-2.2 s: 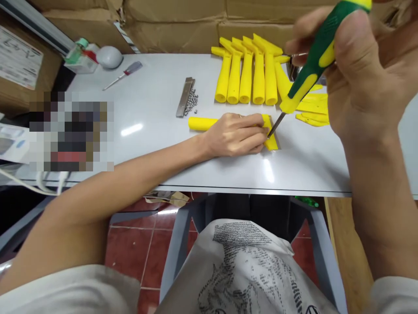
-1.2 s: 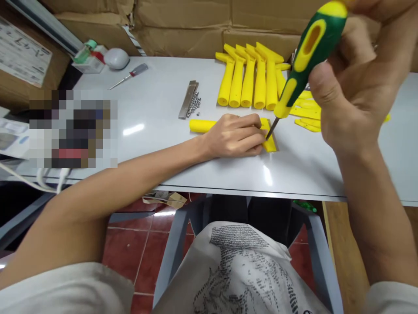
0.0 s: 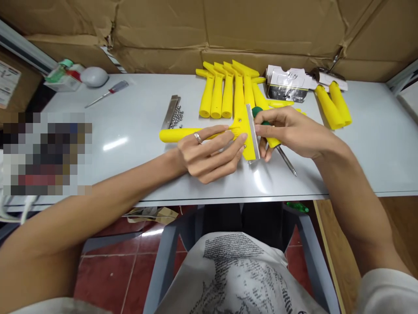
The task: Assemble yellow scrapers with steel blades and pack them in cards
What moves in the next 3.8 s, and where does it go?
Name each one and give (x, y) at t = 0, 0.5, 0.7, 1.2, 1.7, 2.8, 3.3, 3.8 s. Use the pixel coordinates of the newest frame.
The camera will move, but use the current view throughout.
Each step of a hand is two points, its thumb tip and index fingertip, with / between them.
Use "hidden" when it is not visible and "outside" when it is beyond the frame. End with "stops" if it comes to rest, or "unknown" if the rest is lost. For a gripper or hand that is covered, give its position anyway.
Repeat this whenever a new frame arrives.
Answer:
green and yellow screwdriver: (272, 138) (261, 136) (280, 126) (292, 71) (284, 92) hidden hidden hidden
yellow scraper with steel blade: (214, 134) (213, 134) (220, 138) (221, 140) (221, 133) (223, 129) (223, 136) (222, 129)
left hand: (231, 148)/(233, 151) (238, 153)/(240, 162) (246, 151)/(242, 153) (236, 142)/(242, 138) (233, 136)/(242, 133) (242, 135)/(241, 132) (239, 138)/(238, 137) (237, 135)/(243, 135)
right hand: (238, 131)/(255, 140) (234, 123)/(255, 139) (259, 113)/(261, 120) (277, 67)/(306, 24) (271, 107)/(297, 47) unknown

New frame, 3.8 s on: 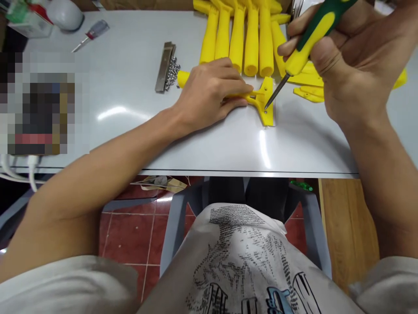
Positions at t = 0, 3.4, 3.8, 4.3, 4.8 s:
green and yellow screwdriver: hidden (328, 22) (319, 23) (328, 30) (331, 23)
yellow scraper with steel blade: (230, 90) (227, 111) (230, 113) (242, 100) (237, 102)
left hand: (248, 98)/(255, 100) (242, 112)/(258, 108) (249, 112)/(247, 109) (256, 107)/(259, 101) (252, 104)/(254, 100)

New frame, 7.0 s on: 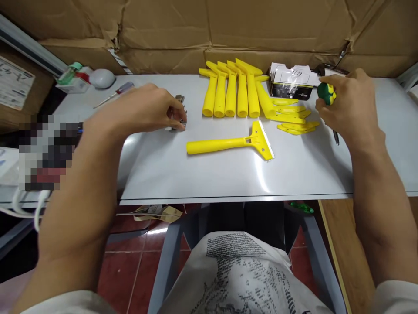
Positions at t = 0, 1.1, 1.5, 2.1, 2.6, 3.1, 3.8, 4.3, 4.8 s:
green and yellow screwdriver: (329, 99) (322, 119) stops
yellow scraper with steel blade: (232, 144) (232, 142) (232, 142) (231, 140) (228, 137) (229, 134) (227, 134) (229, 134) (228, 138)
small steel screw: hidden (246, 133) (253, 130) (262, 128) hidden hidden hidden hidden hidden
right hand: (318, 103)/(319, 77) (239, 139)/(244, 138) (244, 142)/(251, 138) (256, 130)/(262, 127) (255, 126)/(260, 123) (252, 128)/(262, 112) (248, 128)/(261, 111) (247, 125)/(261, 111) (257, 120)/(259, 124)

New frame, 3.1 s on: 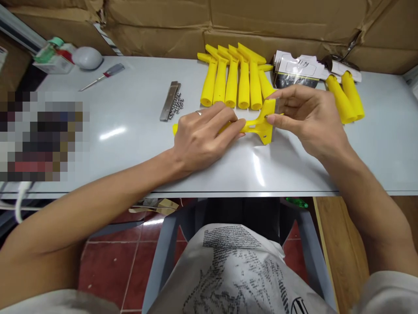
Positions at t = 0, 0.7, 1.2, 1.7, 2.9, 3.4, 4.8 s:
yellow scraper with steel blade: (229, 127) (227, 127) (229, 127) (227, 131) (224, 134) (220, 130) (218, 133)
left hand: (245, 135)/(244, 125) (244, 131)/(240, 125) (244, 132)/(243, 123) (245, 137)/(241, 127) (237, 140)/(239, 137) (243, 129)/(247, 131) (244, 130)/(244, 122)
right hand: (255, 121)/(266, 104) (250, 120)/(265, 103) (250, 117)/(265, 103) (260, 113)/(262, 117) (268, 120)/(261, 126) (256, 123)/(262, 128) unknown

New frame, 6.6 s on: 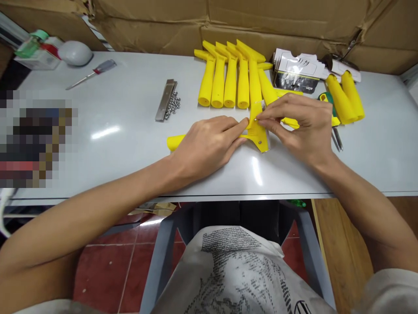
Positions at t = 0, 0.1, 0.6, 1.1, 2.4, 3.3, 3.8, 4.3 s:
yellow scraper with steel blade: (222, 138) (222, 141) (218, 135) (221, 129) (222, 129) (222, 134) (230, 138) (225, 140)
left hand: (242, 138)/(247, 125) (242, 138)/(247, 124) (241, 135)/(249, 124) (241, 133)/(254, 122) (245, 133)/(251, 124) (244, 137)/(256, 125) (244, 135)/(245, 128) unknown
right hand: (259, 119)/(255, 124) (262, 118)/(254, 126) (252, 118)/(251, 120) (248, 124)/(268, 100) (251, 128)/(259, 114) (251, 120)/(258, 118) (252, 125)/(259, 124) (244, 135)/(264, 131)

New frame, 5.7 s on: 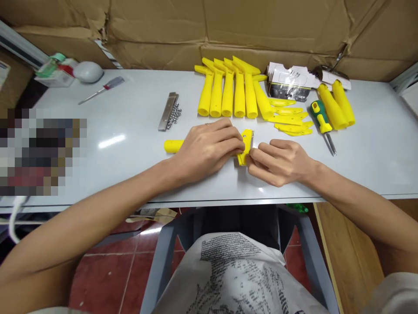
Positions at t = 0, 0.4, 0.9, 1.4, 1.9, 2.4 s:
left hand: (239, 143)/(240, 151) (237, 151)/(243, 157) (242, 143)/(252, 141) (247, 146)/(253, 143) (240, 149)/(252, 150) (237, 149)/(247, 149)
right hand: (249, 157)/(257, 165) (251, 154)/(258, 165) (252, 138)/(254, 143) (252, 140)/(253, 144) (252, 143)/(252, 150) (254, 142)/(252, 150)

